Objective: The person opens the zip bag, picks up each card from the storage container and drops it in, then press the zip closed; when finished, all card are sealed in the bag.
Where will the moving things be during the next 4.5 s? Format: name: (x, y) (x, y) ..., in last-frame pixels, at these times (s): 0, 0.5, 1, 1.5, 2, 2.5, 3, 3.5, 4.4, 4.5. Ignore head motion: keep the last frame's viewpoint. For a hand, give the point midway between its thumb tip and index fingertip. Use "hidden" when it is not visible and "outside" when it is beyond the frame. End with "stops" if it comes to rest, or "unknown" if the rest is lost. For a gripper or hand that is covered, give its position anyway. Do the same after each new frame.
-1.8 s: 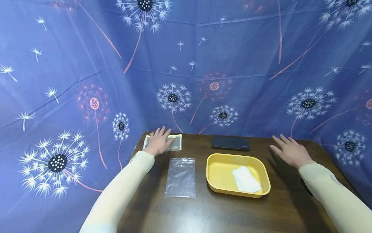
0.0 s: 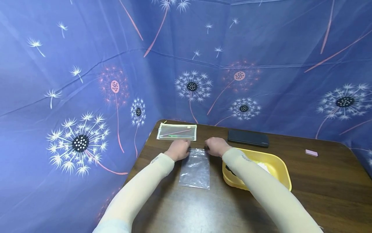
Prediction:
clear plastic zip bag: (195, 168) (195, 168) (194, 170) (196, 163) (205, 148) (213, 144) (216, 153) (212, 149) stops
left hand: (191, 151) (192, 153) (192, 150) (196, 141) (206, 126) (210, 127) (211, 137) (208, 142) (218, 152) (216, 153)
right hand: (213, 151) (209, 156) (208, 154) (212, 147) (219, 136) (223, 138) (223, 151) (224, 154) (223, 157) (222, 157)

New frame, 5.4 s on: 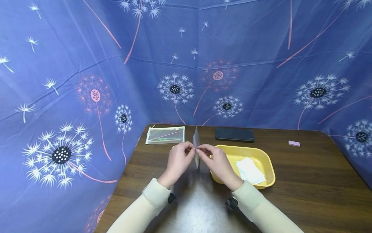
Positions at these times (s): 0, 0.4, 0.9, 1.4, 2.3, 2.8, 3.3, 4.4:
left hand: (199, 150) (202, 152) (202, 152) (202, 153) (190, 148) (196, 150) (200, 151) (185, 152)
right hand: (200, 151) (201, 152) (202, 153) (203, 153) (216, 152) (212, 148) (214, 146) (219, 152)

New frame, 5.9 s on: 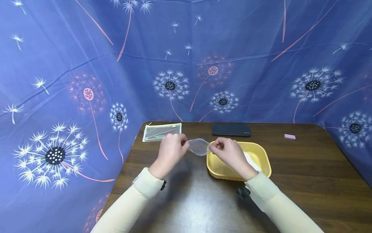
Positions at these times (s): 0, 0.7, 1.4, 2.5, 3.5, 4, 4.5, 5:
thin white card: hidden hidden hidden (247, 164) (246, 157) (239, 151) (227, 136) (208, 142)
right hand: (216, 149) (235, 143) (246, 154) (247, 164) (254, 151) (253, 149) (245, 137) (228, 144)

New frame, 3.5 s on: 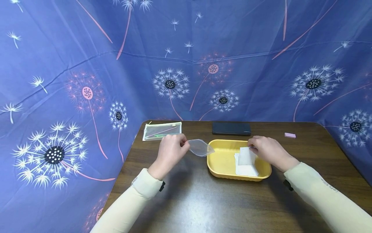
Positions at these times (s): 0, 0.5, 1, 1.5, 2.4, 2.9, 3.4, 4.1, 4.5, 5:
thin white card: (246, 156) (240, 150) (227, 135) (208, 141) (203, 149) stops
right hand: (255, 150) (254, 148) (246, 136) (228, 143) (216, 150) (209, 148) (207, 149) (226, 140) (240, 145) (246, 160)

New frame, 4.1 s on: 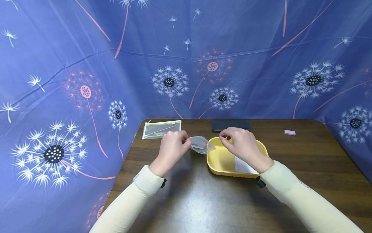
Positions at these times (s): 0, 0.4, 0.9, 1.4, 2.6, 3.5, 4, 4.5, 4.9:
thin white card: (245, 162) (245, 162) (245, 162) (246, 162) (246, 158) (239, 149) (224, 136) (208, 142) (204, 146)
right hand: (225, 138) (239, 143) (245, 157) (247, 160) (250, 151) (247, 147) (238, 136) (226, 142) (219, 147)

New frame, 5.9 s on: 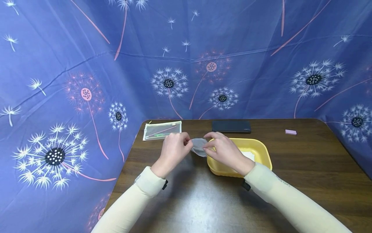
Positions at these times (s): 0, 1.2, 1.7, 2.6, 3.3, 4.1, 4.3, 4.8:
thin white card: hidden (246, 162) (246, 162) (246, 162) (246, 159) (236, 148) (229, 141) (215, 140)
right hand: (207, 149) (241, 141) (246, 156) (248, 159) (249, 152) (244, 143) (239, 138) (230, 138)

